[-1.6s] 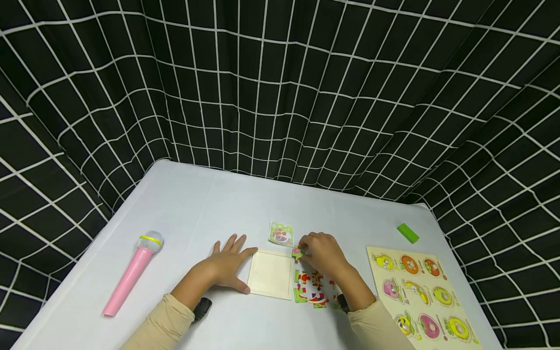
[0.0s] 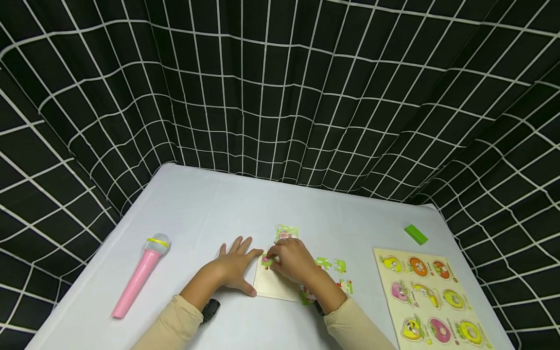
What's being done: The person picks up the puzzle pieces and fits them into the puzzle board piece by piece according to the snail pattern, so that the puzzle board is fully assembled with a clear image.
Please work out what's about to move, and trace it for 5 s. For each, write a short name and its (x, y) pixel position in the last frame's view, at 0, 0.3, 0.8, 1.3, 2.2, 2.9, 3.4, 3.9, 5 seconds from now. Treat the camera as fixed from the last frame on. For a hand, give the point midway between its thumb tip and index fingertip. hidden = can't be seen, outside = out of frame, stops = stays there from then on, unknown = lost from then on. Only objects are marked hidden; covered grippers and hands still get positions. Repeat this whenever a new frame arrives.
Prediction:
green edge puzzle piece with red tip: (323, 263) (322, 263) (321, 261) (322, 262) (299, 259) (278, 262) stops
right hand: (275, 263) (293, 259) (321, 264) (326, 265) (305, 261) (283, 264) (282, 265) (283, 266) (339, 264)

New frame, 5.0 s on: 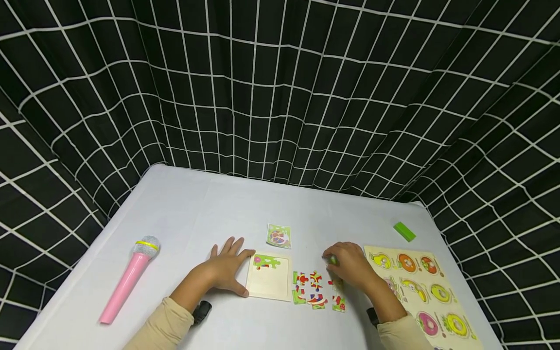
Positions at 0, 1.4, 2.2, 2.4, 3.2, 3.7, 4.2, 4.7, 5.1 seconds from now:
green corner puzzle piece with white spots: (333, 261) (310, 261) (284, 265) stops
green and red edge puzzle piece: (300, 278) (300, 278) (300, 278) (300, 278) (300, 278) (300, 278) (300, 278) (292, 273) (266, 274)
right hand: (330, 263) (317, 261) (288, 265) (288, 266) (295, 267) (305, 279) (304, 280) (298, 274) (271, 276)

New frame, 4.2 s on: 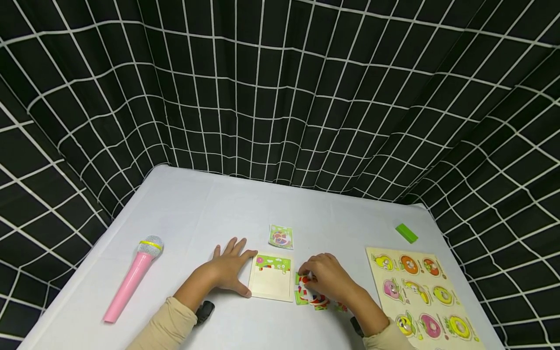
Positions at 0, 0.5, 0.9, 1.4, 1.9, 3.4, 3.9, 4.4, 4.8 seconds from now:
green and red edge puzzle piece: (302, 279) (295, 273) (268, 274) (262, 274) stops
right hand: (307, 281) (300, 275) (274, 276) (267, 276) (266, 275) (267, 275) (282, 270) (319, 280) (324, 282)

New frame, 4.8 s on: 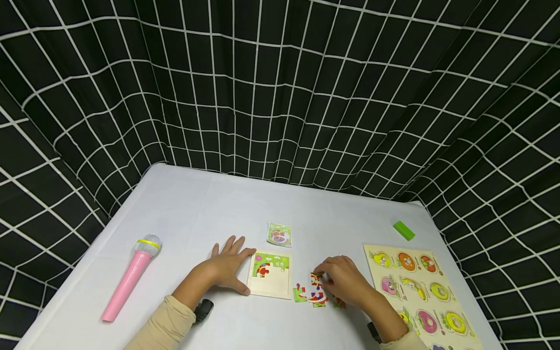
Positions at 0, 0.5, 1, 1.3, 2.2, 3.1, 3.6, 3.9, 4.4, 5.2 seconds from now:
red and orange center puzzle piece: (316, 279) (312, 278) (293, 271) (273, 273) stops
pale green puzzle piece with red tab: (337, 282) (337, 282) (337, 282) (337, 282) (337, 282) (336, 282) (335, 282) (335, 282) (311, 273) (282, 273)
right hand: (323, 280) (319, 279) (300, 272) (282, 273) (276, 276) (319, 276) (342, 283) (341, 283) (318, 276) (287, 276)

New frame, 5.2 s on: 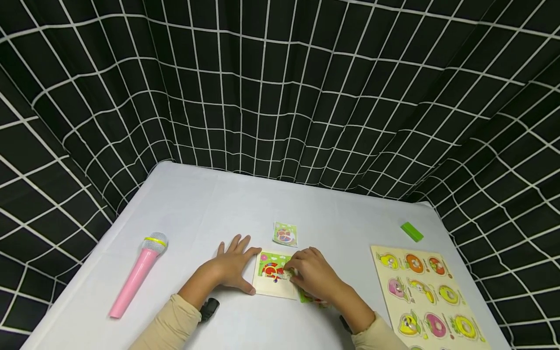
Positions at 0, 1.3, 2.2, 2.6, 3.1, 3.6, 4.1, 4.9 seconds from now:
green corner puzzle piece with red and purple patch: (305, 297) (305, 297) (305, 292) (288, 282) (265, 280) stops
right hand: (293, 277) (299, 279) (312, 292) (295, 283) (273, 283) (271, 287) (270, 288) (321, 295)

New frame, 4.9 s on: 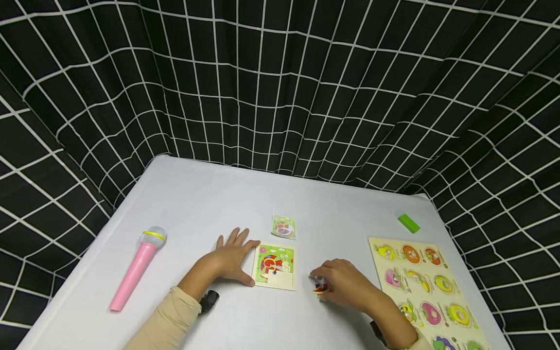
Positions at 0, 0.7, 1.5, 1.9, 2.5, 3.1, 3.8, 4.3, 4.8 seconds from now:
red and purple striped puzzle piece: (320, 289) (320, 289) (273, 275) stops
green corner puzzle piece with red and orange patch: (344, 291) (344, 291) (344, 291) (344, 291) (344, 291) (343, 291) (341, 291) (339, 287) (330, 285)
right hand: (320, 287) (324, 289) (283, 280) (279, 280) (279, 280) (318, 282) (345, 294) (342, 289) (335, 288)

